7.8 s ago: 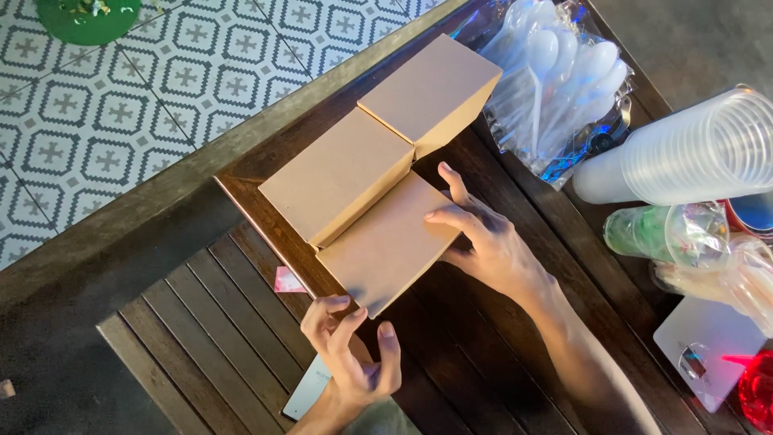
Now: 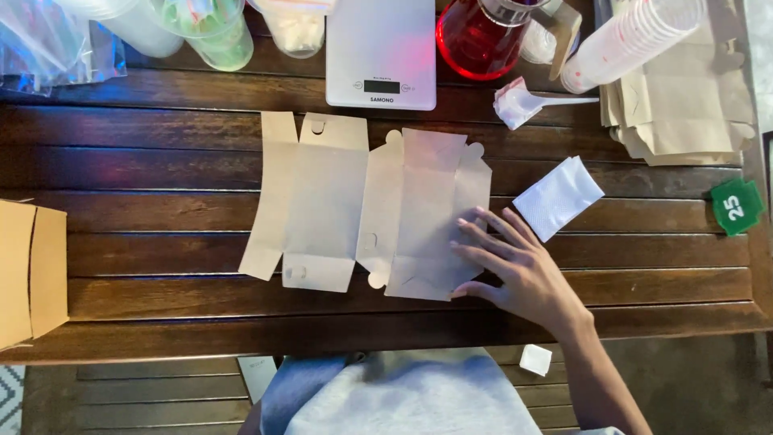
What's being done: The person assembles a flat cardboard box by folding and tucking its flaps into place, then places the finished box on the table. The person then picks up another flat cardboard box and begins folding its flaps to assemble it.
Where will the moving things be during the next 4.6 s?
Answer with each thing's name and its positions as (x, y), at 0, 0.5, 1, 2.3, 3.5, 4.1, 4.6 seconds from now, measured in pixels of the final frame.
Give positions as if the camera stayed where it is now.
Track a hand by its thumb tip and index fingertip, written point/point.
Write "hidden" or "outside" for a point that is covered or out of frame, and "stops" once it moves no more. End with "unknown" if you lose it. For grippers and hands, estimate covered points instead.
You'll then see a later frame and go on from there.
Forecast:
flat die-cut cardboard box blank: (366, 208) (386, 217) (392, 212) (347, 210) (307, 252) (314, 240) (314, 229)
right hand: (451, 291)/(454, 248) (499, 275)/(496, 240) (495, 296)/(501, 243) (456, 241)/(451, 235) (438, 279)/(424, 222) (403, 262)/(415, 229) (416, 243)/(440, 207)

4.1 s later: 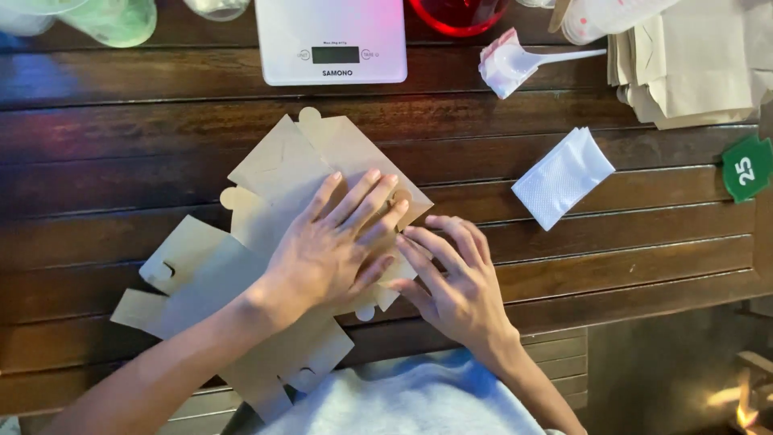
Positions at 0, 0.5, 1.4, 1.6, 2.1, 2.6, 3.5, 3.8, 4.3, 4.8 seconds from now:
left hand: (394, 259)/(405, 199) (397, 258)/(409, 196) (393, 260)/(407, 200) (391, 263)/(402, 200) (390, 270)/(396, 192) (390, 282)/(398, 191) stops
right hand: (387, 282)/(398, 241) (401, 255)/(426, 206) (404, 226)/(448, 160) (396, 219)/(438, 141) (395, 226)/(436, 140) (409, 205)/(436, 140) (419, 199)/(435, 141) (395, 219)/(436, 141) (425, 192)/(433, 145) (410, 202)/(432, 143)

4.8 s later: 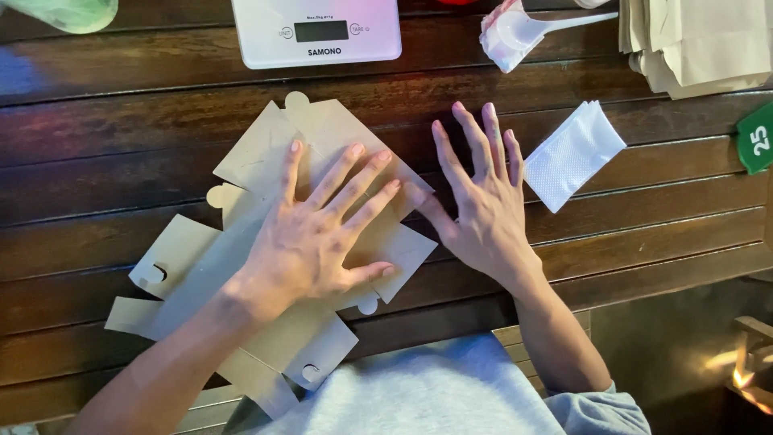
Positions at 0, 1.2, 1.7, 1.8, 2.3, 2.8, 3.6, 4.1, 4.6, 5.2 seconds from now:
right hand: (413, 189)/(434, 124) (397, 218)/(436, 123) (423, 183)/(432, 128) (426, 181)/(432, 127) (417, 187)/(434, 125) (397, 213)/(435, 123) (402, 210)/(433, 141) (423, 182)/(424, 143) (403, 197)/(418, 142) (395, 206)/(416, 143)

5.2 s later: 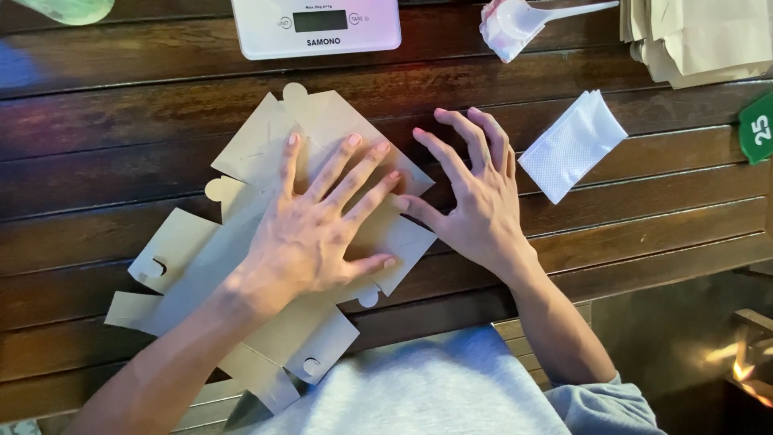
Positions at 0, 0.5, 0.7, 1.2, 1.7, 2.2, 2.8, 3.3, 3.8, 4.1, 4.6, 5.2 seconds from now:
flat die-cut cardboard box blank: (271, 245) (271, 245) (270, 245) (272, 245) (272, 250) (279, 266) (275, 266) (266, 265) (257, 260) (273, 255) (278, 263) (270, 245)
left hand: (395, 262)/(399, 170) (397, 263)/(397, 167) (395, 262)/(398, 168) (396, 263)/(398, 168) (396, 263)/(400, 170) (396, 248)/(384, 158) (380, 223)/(335, 132) (355, 189)/(329, 121) (314, 167)/(302, 106) (288, 185)/(299, 113) (289, 160)/(270, 105) (302, 205)/(298, 142)
right hand: (395, 197)/(416, 133) (399, 192)/(416, 133) (394, 196)/(415, 134) (399, 195)/(418, 132) (432, 165)/(420, 130) (449, 171)/(457, 177) (392, 217)/(404, 172) (369, 204)/(397, 174) (344, 191)/(345, 148) (336, 220)/(328, 179) (327, 211)/(309, 163) (328, 196)/(315, 171)

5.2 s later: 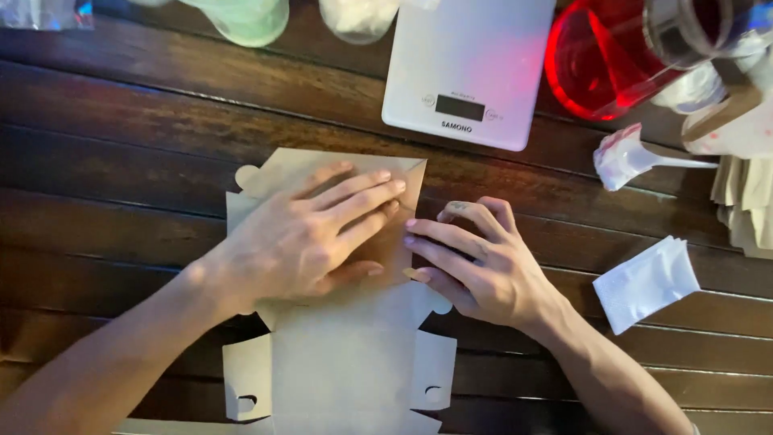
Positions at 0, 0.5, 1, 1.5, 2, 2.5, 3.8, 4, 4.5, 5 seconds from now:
flat die-cut cardboard box blank: (342, 302) (339, 301) (336, 312) (341, 314) (346, 317) (360, 311) (357, 302) stops
left hand: (385, 271)/(400, 207) (388, 273)/(401, 208) (390, 283)/(405, 214) (385, 274)/(405, 212) (410, 270)/(421, 214) (415, 255)/(423, 206) (412, 250)/(415, 208) stops
right hand: (413, 269)/(408, 240) (416, 279)/(413, 263) (434, 264)/(421, 253) (430, 250)/(419, 224) (454, 238)/(434, 219) (465, 234)/(445, 217) (466, 233)/(434, 228) (472, 224)/(436, 213) (449, 261)/(434, 260) (452, 255)/(429, 258)

